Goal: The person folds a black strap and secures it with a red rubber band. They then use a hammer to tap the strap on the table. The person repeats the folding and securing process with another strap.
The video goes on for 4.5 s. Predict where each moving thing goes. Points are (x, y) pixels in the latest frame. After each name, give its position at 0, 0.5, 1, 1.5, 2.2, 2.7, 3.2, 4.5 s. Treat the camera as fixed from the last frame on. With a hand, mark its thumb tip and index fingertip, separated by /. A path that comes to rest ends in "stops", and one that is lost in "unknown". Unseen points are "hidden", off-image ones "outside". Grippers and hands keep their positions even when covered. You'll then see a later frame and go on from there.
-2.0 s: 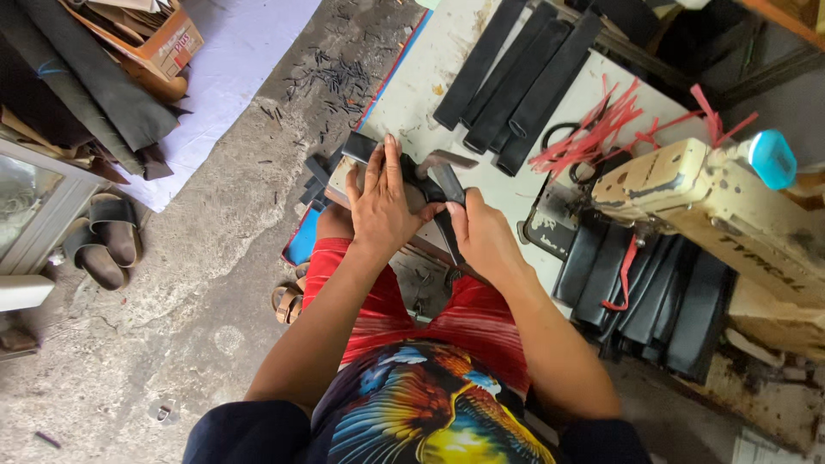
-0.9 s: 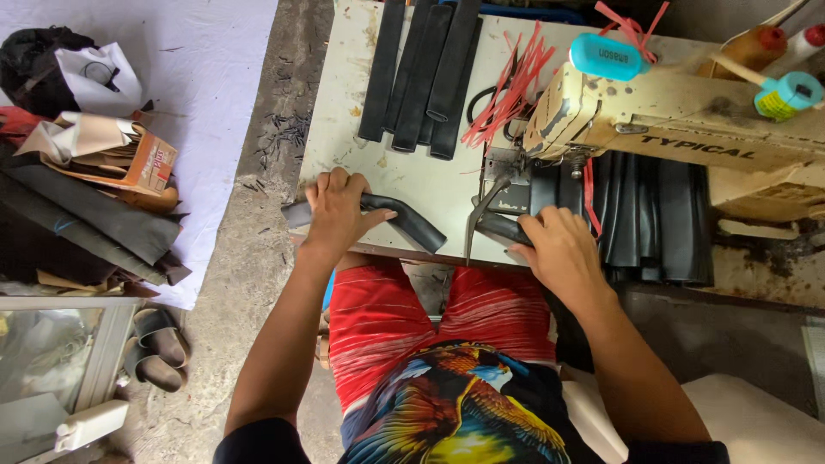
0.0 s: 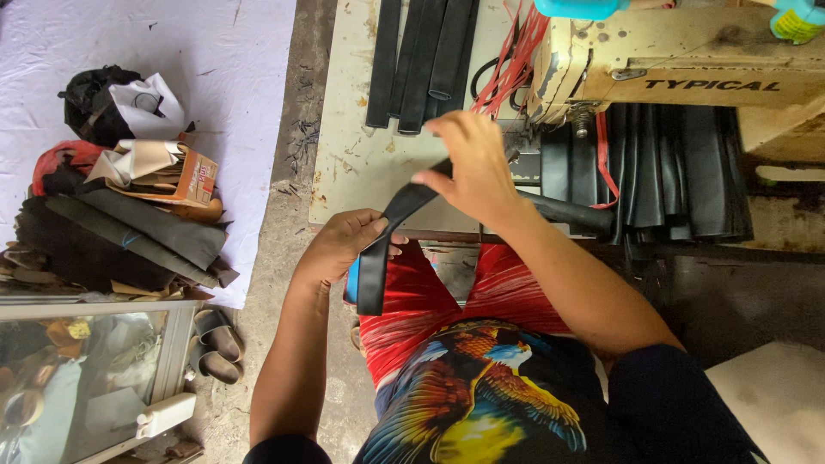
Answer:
black leather strap: (391, 220) (388, 218) (401, 226) (364, 221) (335, 233) (349, 238) (374, 233) (362, 267)
left hand: (388, 222)/(399, 227) (385, 220)/(398, 222) (403, 235)/(410, 232) (358, 214)/(367, 207) (329, 231)/(342, 231) (342, 236)/(357, 240) (374, 250)/(371, 249) (347, 262)/(358, 258)
right hand: (408, 175)/(423, 130) (393, 212)/(397, 179) (402, 204)/(400, 198) (391, 261)/(381, 253) (386, 298)/(387, 288) (385, 228)/(384, 191) (380, 230)/(376, 209) (400, 278)/(390, 268)

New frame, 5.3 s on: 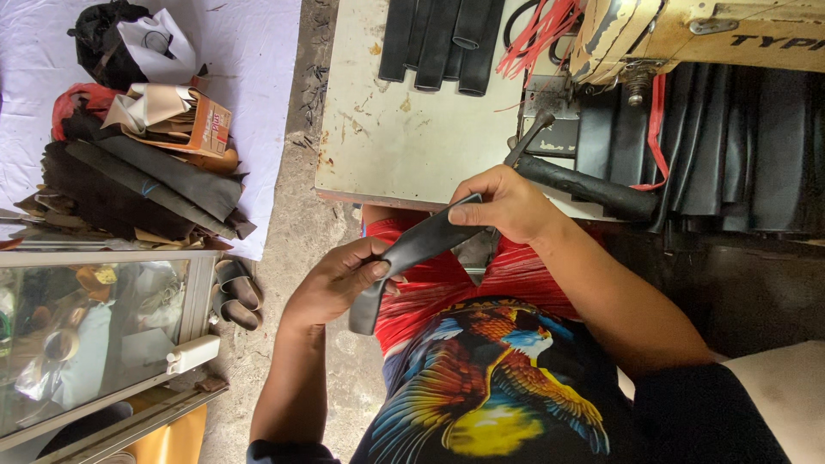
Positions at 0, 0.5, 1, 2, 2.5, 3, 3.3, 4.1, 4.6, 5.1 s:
black leather strap: (397, 256) (410, 237) (400, 234) (415, 249) (404, 242) (387, 216) (381, 213) (373, 239) (400, 263) (387, 253)
left hand: (383, 267)/(397, 266) (399, 253)/(403, 250) (394, 248)/(386, 239) (413, 266)/(421, 253) (407, 250)/(410, 251) (381, 209)/(387, 201) (383, 213)/(381, 209) (375, 245)/(376, 218) (379, 269)/(378, 279) (351, 265)/(374, 281)
right hand: (451, 219)/(450, 216) (426, 220)/(415, 201) (411, 240)/(408, 218) (448, 199)/(442, 188) (436, 171)/(435, 156) (392, 263)/(394, 248) (391, 245)/(393, 245) (428, 223)/(418, 203) (444, 243)/(446, 234) (436, 246)/(427, 244)

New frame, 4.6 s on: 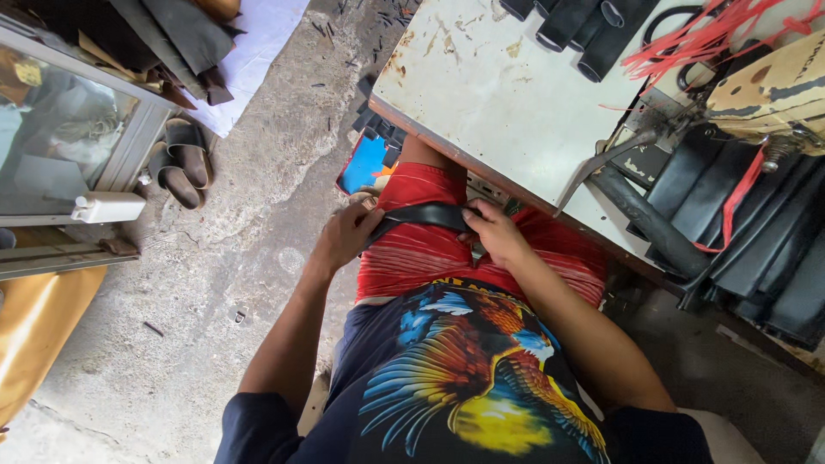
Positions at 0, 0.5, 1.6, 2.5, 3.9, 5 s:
black leather strap: (410, 214) (416, 201) (488, 187) (471, 197) (491, 182) (460, 186)
left hand: (389, 212)/(379, 220) (373, 198)/(391, 225) (452, 153)/(469, 197) (403, 178)/(471, 209) (473, 187)/(478, 200) (450, 193)/(453, 202)
right hand: (463, 214)/(465, 204) (469, 216)/(461, 211) (537, 192)/(525, 216) (545, 185)/(536, 218) (503, 193)/(494, 188) (587, 129)/(573, 140)

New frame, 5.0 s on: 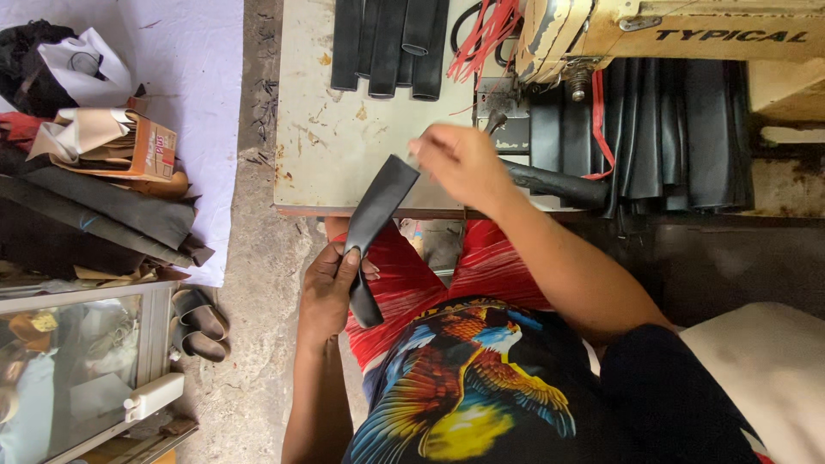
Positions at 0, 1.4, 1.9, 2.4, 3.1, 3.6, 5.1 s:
black leather strap: (358, 242) (357, 224) (359, 234) (358, 234) (328, 237) (378, 271) (343, 228)
thin red band: (414, 153) (349, 227) (356, 229) (349, 229) (335, 244) (373, 258) (344, 233)
left hand: (352, 252)/(362, 257) (363, 244)/(365, 226) (354, 227)/(378, 239) (352, 226)/(372, 247) (313, 227)/(328, 240) (373, 256)/(378, 258) (328, 222)/(333, 226)
right hand: (417, 150)/(416, 161) (356, 224)/(355, 226) (370, 239)/(363, 224) (365, 235)/(360, 230) (368, 245)/(376, 258) (375, 219)/(382, 223) (388, 251)/(385, 258)

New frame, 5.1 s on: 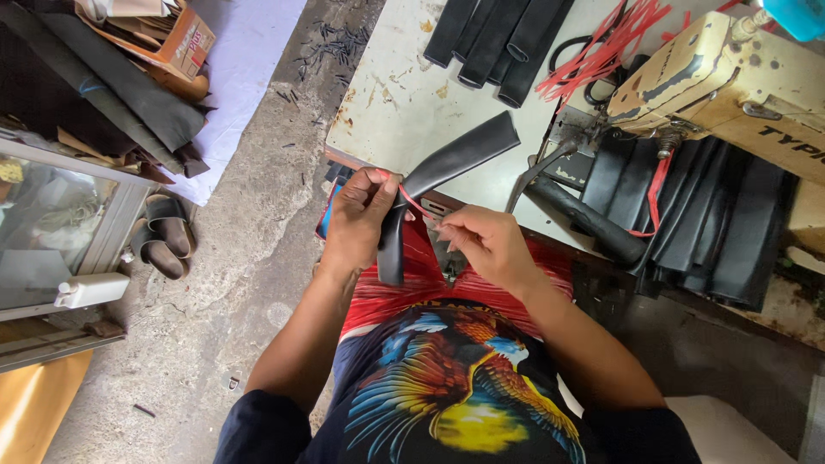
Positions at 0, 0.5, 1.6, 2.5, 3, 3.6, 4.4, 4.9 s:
black leather strap: (406, 192) (429, 202) (413, 163) (417, 155) (420, 152) (423, 160) (418, 156) (410, 160)
thin red band: (407, 197) (421, 193) (414, 160) (418, 150) (422, 149) (427, 148) (417, 156) (413, 156)
left hand: (395, 181)/(397, 186) (418, 197)/(420, 194) (393, 156)/(394, 153) (421, 164)/(412, 163) (425, 149)/(421, 145) (425, 145)/(422, 149) (405, 147)/(406, 155) (404, 148)/(402, 157)
right hand: (445, 230)/(439, 235) (429, 185)/(438, 190) (423, 176)/(431, 177) (425, 147)/(431, 150) (428, 135)/(434, 135) (435, 142)/(434, 145) (437, 137)/(430, 136) (419, 147)/(410, 139)

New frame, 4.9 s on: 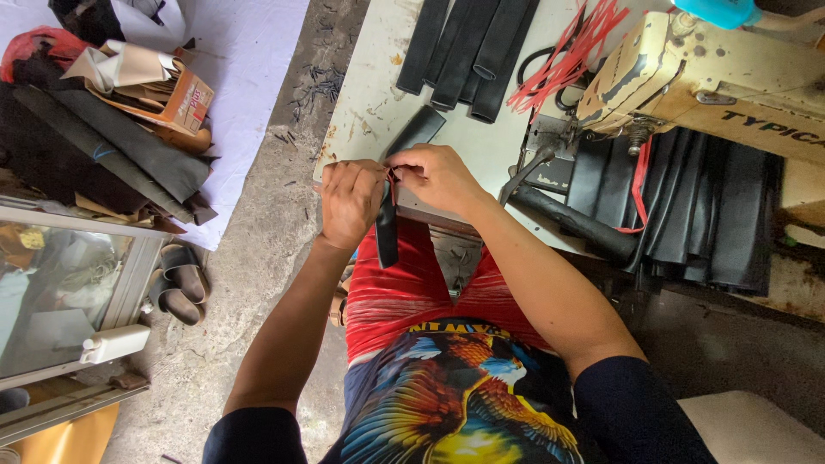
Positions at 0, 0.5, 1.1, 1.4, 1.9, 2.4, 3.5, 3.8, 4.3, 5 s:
left hand: (381, 172)/(380, 181) (384, 174)/(382, 180) (382, 181)/(372, 184) (379, 180)/(370, 181) (394, 160)/(385, 156) (382, 147)/(393, 130) (387, 165)/(385, 195) (385, 174)/(385, 189) (380, 192)/(393, 192) (390, 182)/(390, 186)
right hand: (397, 170)/(388, 163) (401, 167)/(400, 166) (416, 192)/(406, 167) (403, 181)/(402, 179) (399, 193)/(404, 195) (403, 194)/(406, 198) (397, 201)/(393, 199) (395, 205)/(391, 206) (400, 184)/(405, 190) (399, 167)/(397, 166)

